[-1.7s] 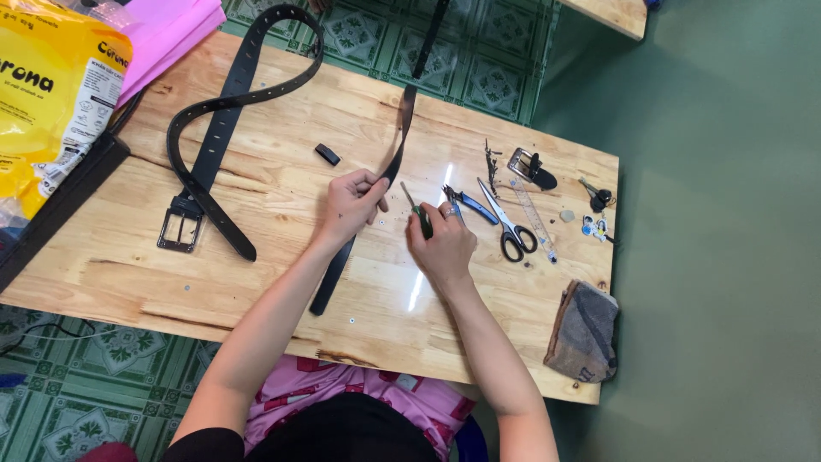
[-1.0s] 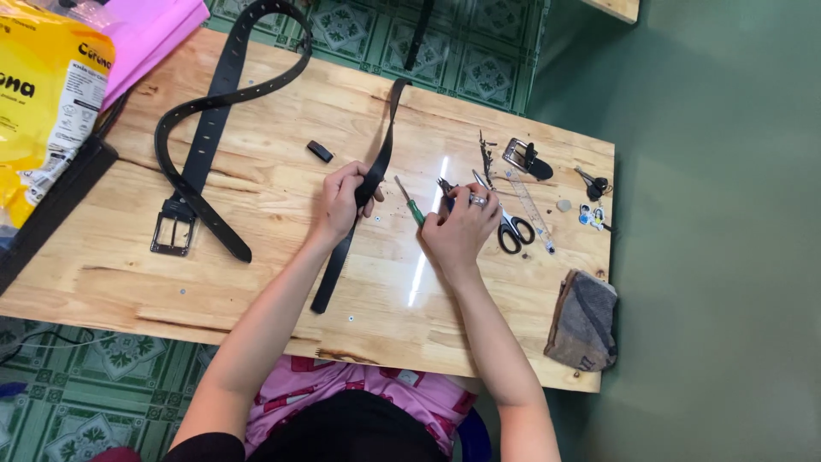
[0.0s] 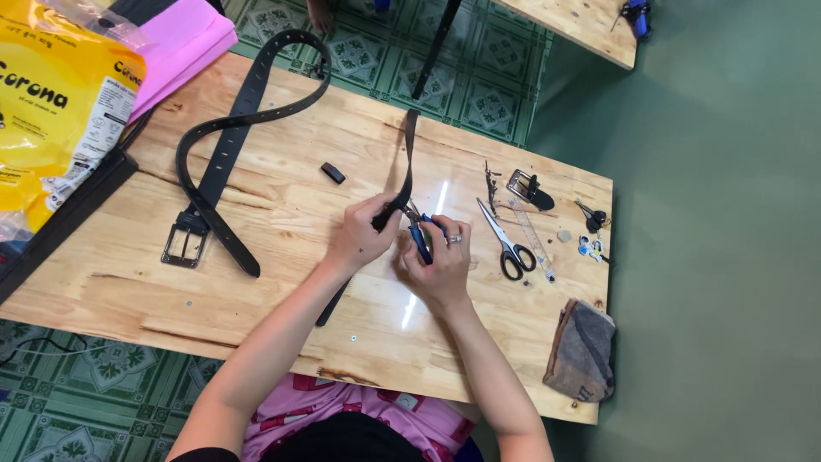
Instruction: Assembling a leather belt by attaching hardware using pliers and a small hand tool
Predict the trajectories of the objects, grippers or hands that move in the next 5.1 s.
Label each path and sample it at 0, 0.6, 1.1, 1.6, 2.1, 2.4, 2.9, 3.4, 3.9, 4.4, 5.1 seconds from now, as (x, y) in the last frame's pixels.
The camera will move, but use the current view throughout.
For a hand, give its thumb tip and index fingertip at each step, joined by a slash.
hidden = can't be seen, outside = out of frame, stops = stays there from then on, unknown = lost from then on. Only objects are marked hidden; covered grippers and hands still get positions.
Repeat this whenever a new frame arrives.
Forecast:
left hand: (398, 207)/(404, 201) (400, 214)/(406, 204) (399, 214)/(404, 203) (403, 220)/(408, 203) (399, 219)/(406, 201) (399, 218)/(407, 201) (403, 218)/(412, 198) (403, 220)/(409, 200) (401, 222)/(408, 201) stops
right hand: (415, 242)/(422, 225) (411, 236)/(422, 225) (409, 236)/(422, 220) (411, 237)/(422, 215) (414, 236)/(421, 217) (414, 235)/(424, 213) (411, 235)/(427, 211) (411, 232)/(425, 212) (413, 233)/(427, 210) (412, 236)/(422, 211) (424, 228)/(438, 206)

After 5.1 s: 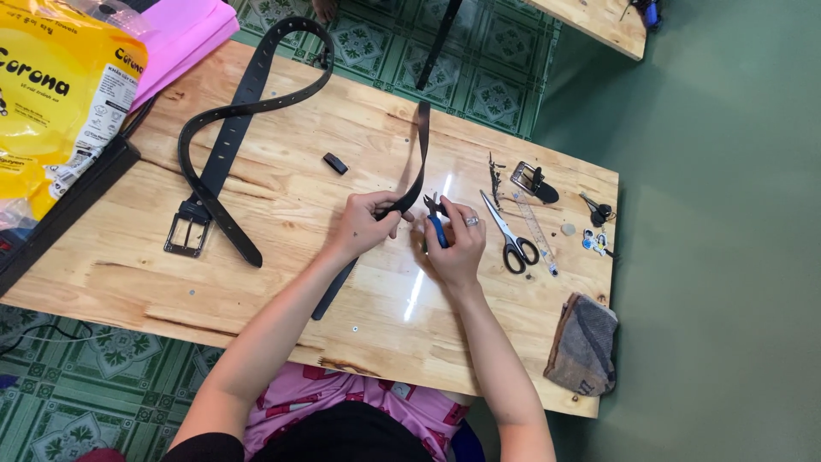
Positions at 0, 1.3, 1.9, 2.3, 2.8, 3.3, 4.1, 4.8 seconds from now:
left hand: (398, 215)/(414, 206) (391, 195)/(396, 184) (395, 200)/(410, 180) (397, 200)/(410, 180) (395, 194)/(403, 174) (395, 194)/(385, 169) (407, 207)/(402, 192) (404, 210)/(403, 198)
right hand: (426, 219)/(440, 198) (421, 219)/(438, 199) (414, 222)/(431, 201) (418, 220)/(435, 199) (420, 219)/(442, 198) (422, 218)/(442, 197) (416, 225)/(435, 203) (410, 224)/(428, 204)

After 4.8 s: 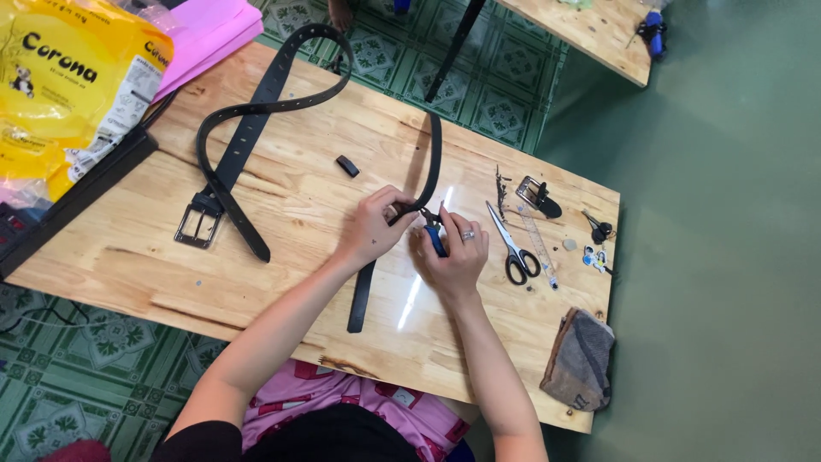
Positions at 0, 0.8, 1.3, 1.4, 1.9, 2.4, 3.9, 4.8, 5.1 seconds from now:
black leather strap without buckle: (396, 216) (377, 224) (380, 221) (383, 218) stops
left hand: (415, 214)/(415, 202) (400, 216)/(395, 201) (401, 204)/(398, 207) stops

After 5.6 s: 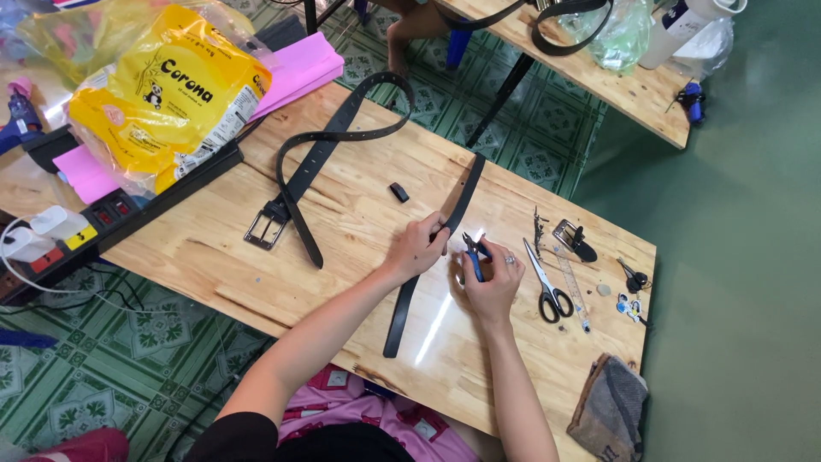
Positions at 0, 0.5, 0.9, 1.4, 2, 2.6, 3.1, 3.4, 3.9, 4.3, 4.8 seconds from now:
left hand: (446, 231)/(447, 237) (446, 232)/(447, 236) (446, 232)/(446, 236) (448, 235)/(445, 240) (447, 231)/(441, 238) (443, 227)/(441, 216) (451, 221)/(451, 230) (455, 225)/(452, 234) (456, 231)/(456, 234) (457, 232)/(458, 234) (454, 232)/(453, 239)

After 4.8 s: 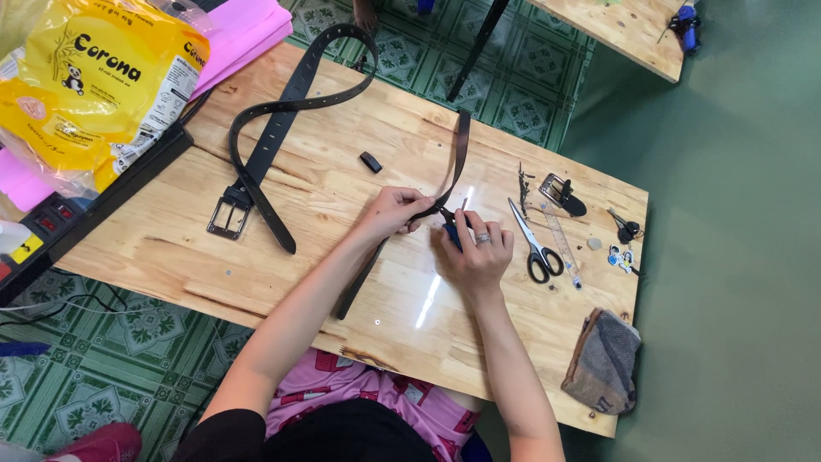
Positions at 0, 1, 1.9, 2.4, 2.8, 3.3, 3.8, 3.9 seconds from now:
black leather strap without buckle: (416, 218) (412, 219) (402, 209) stops
blue-handled cutting pliers: (453, 226) (454, 227) (476, 218) (486, 225) (488, 228) (481, 240) stops
left hand: (432, 201)/(431, 208) (433, 202)/(432, 209) (432, 198)/(431, 200) (425, 193)/(429, 196) (424, 196)/(429, 197) (423, 196)/(425, 196) (422, 197)/(421, 192) (420, 198)/(420, 192)
right hand: (443, 224)/(456, 211) (441, 225)/(456, 209) (465, 215)/(487, 202) (474, 221)/(493, 209) (476, 225)/(495, 214) (448, 222)/(455, 217) (437, 228)/(446, 220) (436, 230)/(446, 221)

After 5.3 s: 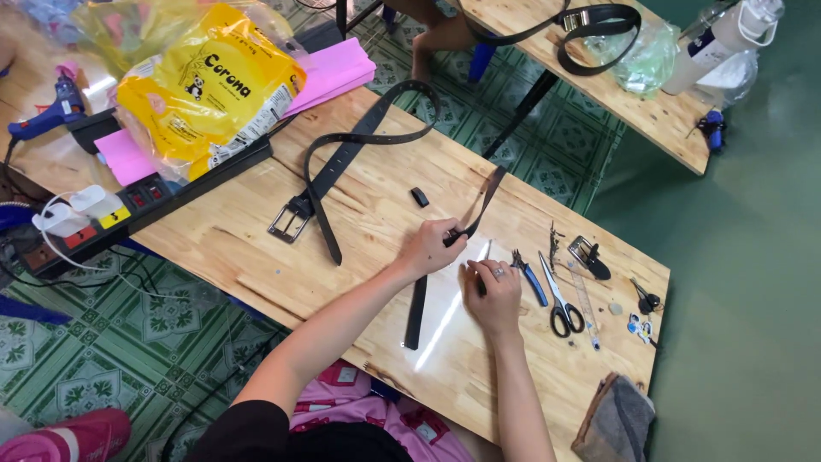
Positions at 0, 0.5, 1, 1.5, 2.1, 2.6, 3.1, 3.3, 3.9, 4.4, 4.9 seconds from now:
black leather strap without buckle: (446, 243) (447, 243) (447, 242) (448, 242) (448, 243) (449, 244) (452, 247) (452, 249) (453, 252) stops
left hand: (463, 238)/(462, 236) (464, 239)/(463, 238) (467, 234)/(464, 236) (467, 236)/(463, 237) (468, 236)/(465, 237) (467, 237)/(464, 237) (471, 245)/(468, 243) (472, 246)/(472, 242) (474, 252)/(477, 248) (471, 256)/(472, 254) (466, 260)/(474, 251)
right hand: (471, 269)/(467, 264) (477, 273)/(472, 262) (478, 280)/(466, 266) (474, 273)/(467, 261) (487, 268)/(485, 249) (490, 273)/(485, 248) (482, 269)/(478, 260) (483, 267)/(478, 261) (487, 266)/(482, 260) (486, 274)/(479, 263) (479, 269)/(479, 260)

